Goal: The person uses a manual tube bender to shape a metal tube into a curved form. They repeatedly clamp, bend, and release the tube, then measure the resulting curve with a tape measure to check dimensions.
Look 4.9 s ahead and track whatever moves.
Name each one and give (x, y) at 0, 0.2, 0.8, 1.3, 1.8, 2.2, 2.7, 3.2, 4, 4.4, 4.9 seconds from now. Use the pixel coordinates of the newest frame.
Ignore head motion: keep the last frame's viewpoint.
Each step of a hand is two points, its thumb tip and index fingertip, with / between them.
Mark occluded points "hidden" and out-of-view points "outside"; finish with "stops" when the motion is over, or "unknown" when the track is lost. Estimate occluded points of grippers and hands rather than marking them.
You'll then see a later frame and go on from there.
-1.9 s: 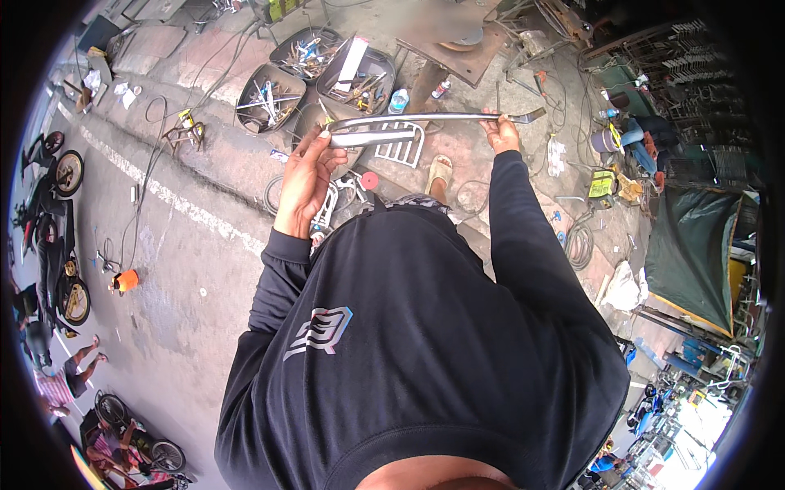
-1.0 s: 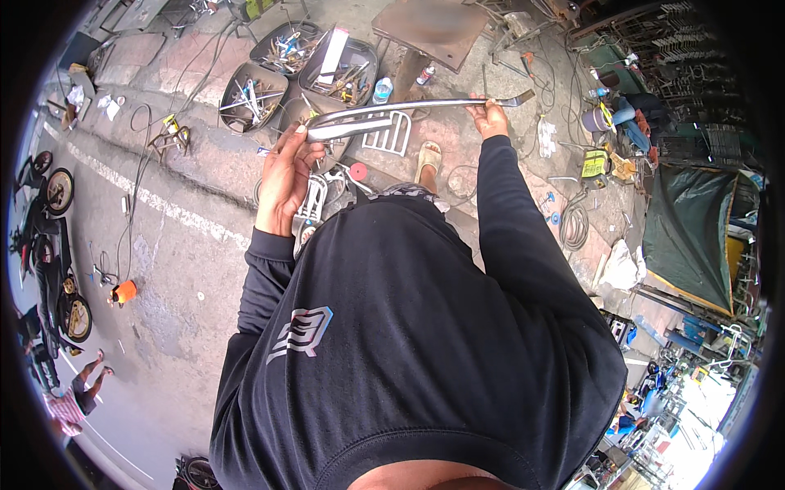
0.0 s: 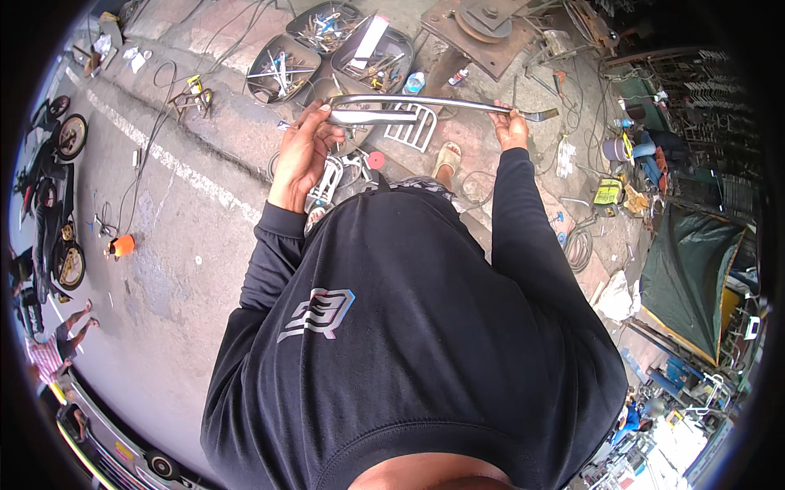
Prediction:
bent chrome metal tube: (415, 100) (342, 119) (237, 178) (233, 168) (232, 165) (232, 163) (233, 156) (213, 52) (390, 122) stops
left hand: (321, 112)/(323, 104) (249, 155)/(255, 145) (207, 285)/(206, 272) (208, 276)/(204, 264) (205, 276)/(202, 263) (204, 272)/(200, 259) (198, 268)/(196, 252) (208, 196)/(181, 188) (297, 118)/(309, 131) (296, 120)/(306, 134) (296, 124)/(307, 137)
right hand: (514, 109)/(508, 107) (448, 95)/(440, 95) (286, 76)/(285, 78) (284, 62)/(283, 64) (285, 60)/(286, 60) (288, 57)/(289, 57) (289, 56)/(289, 55) outside (553, 123)/(532, 129) stops

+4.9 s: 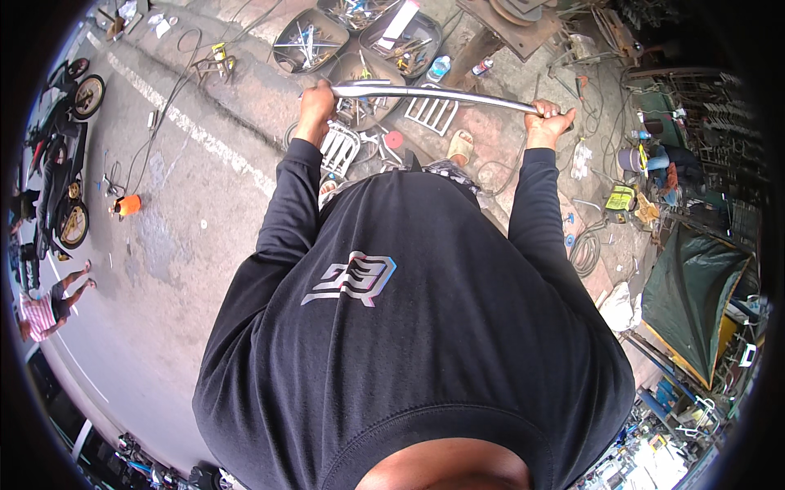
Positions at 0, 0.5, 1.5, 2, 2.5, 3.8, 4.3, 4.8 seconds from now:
bent chrome metal tube: (423, 92) (423, 91) (424, 88) (423, 104) (417, 117) (314, 121) (245, 191) (132, 225)
left hand: (324, 80)/(334, 94) (324, 79)/(334, 93) (325, 76)/(334, 90) (334, 83)/(341, 78) (318, 65)/(329, 72) (226, 172)/(231, 163) (158, 226)/(158, 221) (141, 223)/(157, 199)
right hand: (578, 113)/(556, 115) (579, 114)/(557, 115) (578, 112)/(556, 113) (591, 119)/(570, 122) (564, 94)/(557, 94) (333, 11)/(329, 14) (285, 95)/(285, 92) (259, 162)/(258, 179)

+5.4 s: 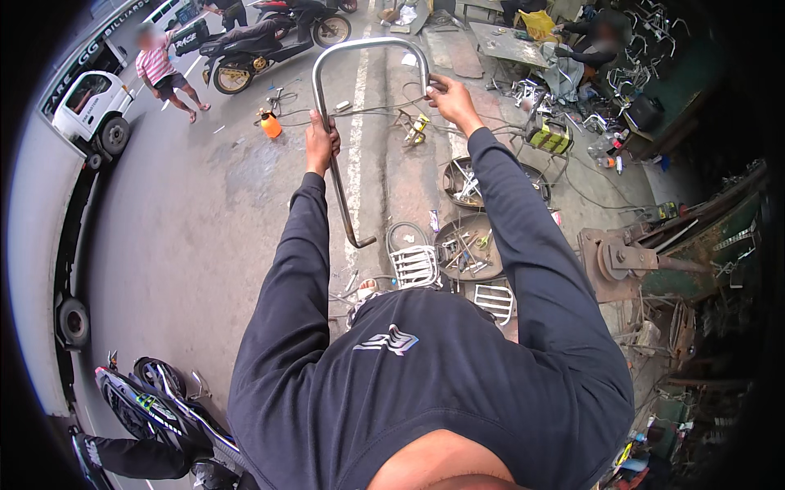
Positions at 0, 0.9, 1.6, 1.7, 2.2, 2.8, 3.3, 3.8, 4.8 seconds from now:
bent chrome metal tube: (320, 104) (326, 105) (312, 242) (314, 268) (321, 274) (351, 293) (381, 199) (440, 151) (587, 246)
yellow and black tape measure: hidden hidden (515, 253) (515, 253) (515, 253) (512, 254) (472, 217) (463, 187) (693, 346)
left hand: (311, 110)/(333, 127) (316, 116)/(338, 133) (318, 256)/(313, 264) (321, 282)/(317, 291) (329, 282)/(328, 296) (361, 309)/(359, 319) (391, 212)/(393, 218) (438, 173)/(427, 184) (588, 267)/(579, 277)
right hand: (428, 89)/(427, 77) (434, 95)/(433, 86) (504, 347)/(494, 356) (498, 399)/(493, 404) (492, 330)/(495, 330) (510, 261)/(515, 263) (464, 243)/(467, 229) (442, 199)/(461, 178) (682, 344)/(680, 350)

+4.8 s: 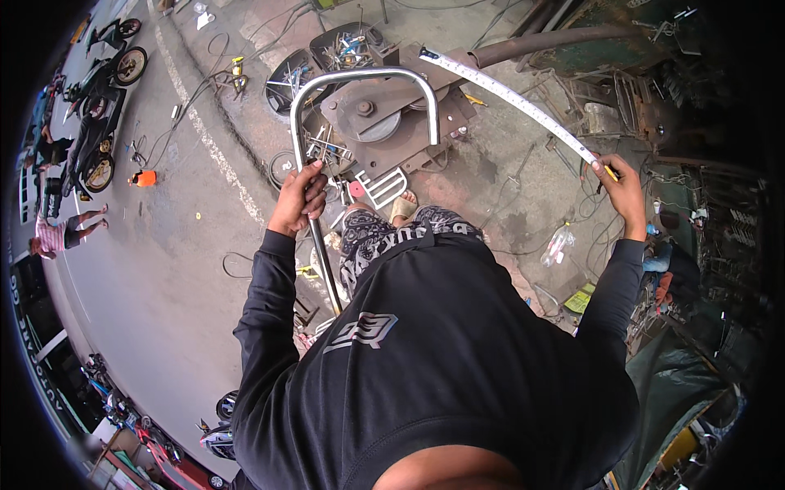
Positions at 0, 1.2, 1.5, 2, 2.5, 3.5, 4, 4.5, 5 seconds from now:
bent chrome metal tube: (298, 145) (398, 141) (400, 142) (391, 136) (389, 140) (390, 141) (396, 140) (392, 136) (390, 137)
yellow and black tape measure: (608, 174) (551, 35) (556, 37) (556, 36) (558, 34) (558, 33) (566, 53) (568, 56) (568, 59)
left hand: (317, 162)/(310, 183) (419, 151)/(420, 161) (422, 151)/(422, 163) (420, 154)/(419, 168) (420, 158)/(417, 172) (420, 157)/(417, 171) (404, 150)/(422, 168) stops
right hand: (597, 162)/(600, 168) (537, 50)/(543, 47) (546, 54)/(550, 51) (546, 57)/(550, 54) (548, 55)/(553, 52) (547, 54)/(551, 48) (558, 74)/(563, 69) (555, 77)/(561, 73) (556, 80)/(561, 76)

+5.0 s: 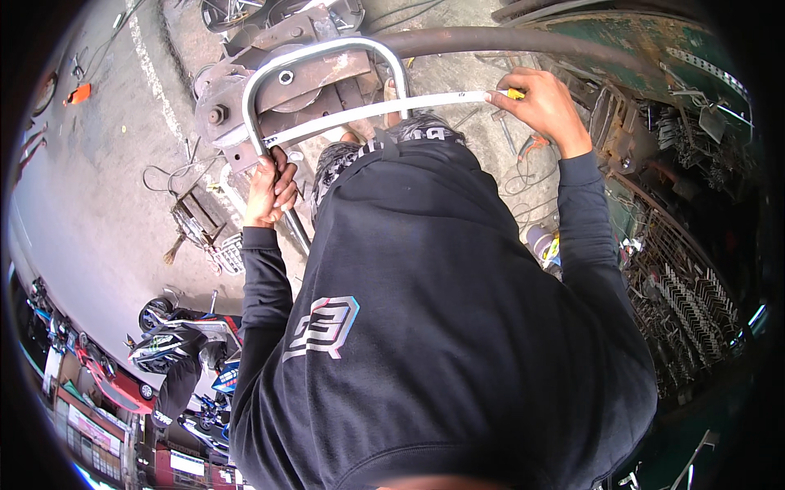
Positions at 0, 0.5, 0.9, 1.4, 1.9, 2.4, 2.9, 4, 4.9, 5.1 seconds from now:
bent chrome metal tube: (254, 135) (160, 172) (94, 154) (116, 224) (246, 294) (75, 247) hidden hidden hidden (169, 304)
yellow and black tape measure: (514, 94) (524, 76) (327, 35) (335, 11) (436, 205) (360, 235) (430, 214) (444, 215) (445, 217) (466, 235)
left hand: (258, 154)/(280, 170) (172, 197)/(202, 201) (112, 175)/(143, 165) (161, 213)/(178, 202) (240, 253)/(264, 245) (137, 226)/(132, 195) (85, 108)/(84, 85) (92, 80)/(93, 55) (101, 115)/(105, 83) (229, 304)/(212, 272)
right hand: (493, 98)/(508, 92) (544, 46)/(532, 31) (274, 27)/(299, 15) outside (456, 165)/(378, 175) (347, 218)/(325, 224) (427, 200)/(420, 197) (442, 205)/(442, 200) (444, 205)/(443, 200) (494, 222)/(463, 203)

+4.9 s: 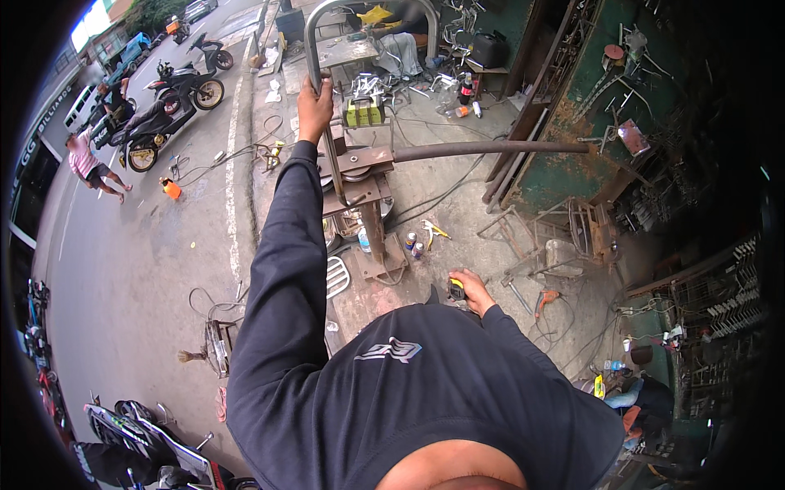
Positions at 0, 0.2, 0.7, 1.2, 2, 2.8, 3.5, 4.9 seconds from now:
bent chrome metal tube: (314, 67) (302, 122) (313, 278) (226, 167) (273, 193) (279, 224) (261, 212) (268, 187)
yellow and black tape measure: (456, 289) (467, 262) (380, 234) (360, 170) (390, 218) (441, 219) (375, 220) (443, 175)
rusty tube bender lever: (448, 149) (448, 149) (448, 149) (448, 149) (448, 149) (448, 149) (448, 149) (433, 166)
left hand: (329, 79)/(329, 79) (320, 140)/(315, 143) (296, 273)/(293, 267) (239, 170)/(234, 182) (281, 199)/(279, 212) (292, 231)/(293, 241) (269, 227)/(263, 233) (268, 195)/(266, 195)
right hand: (452, 272)/(451, 275) (478, 229)/(457, 238) (373, 215)/(370, 228) (354, 150)/(353, 163) (391, 197)/(388, 214) (431, 210)/(438, 222) (364, 202)/(368, 218) (444, 153)/(437, 165)

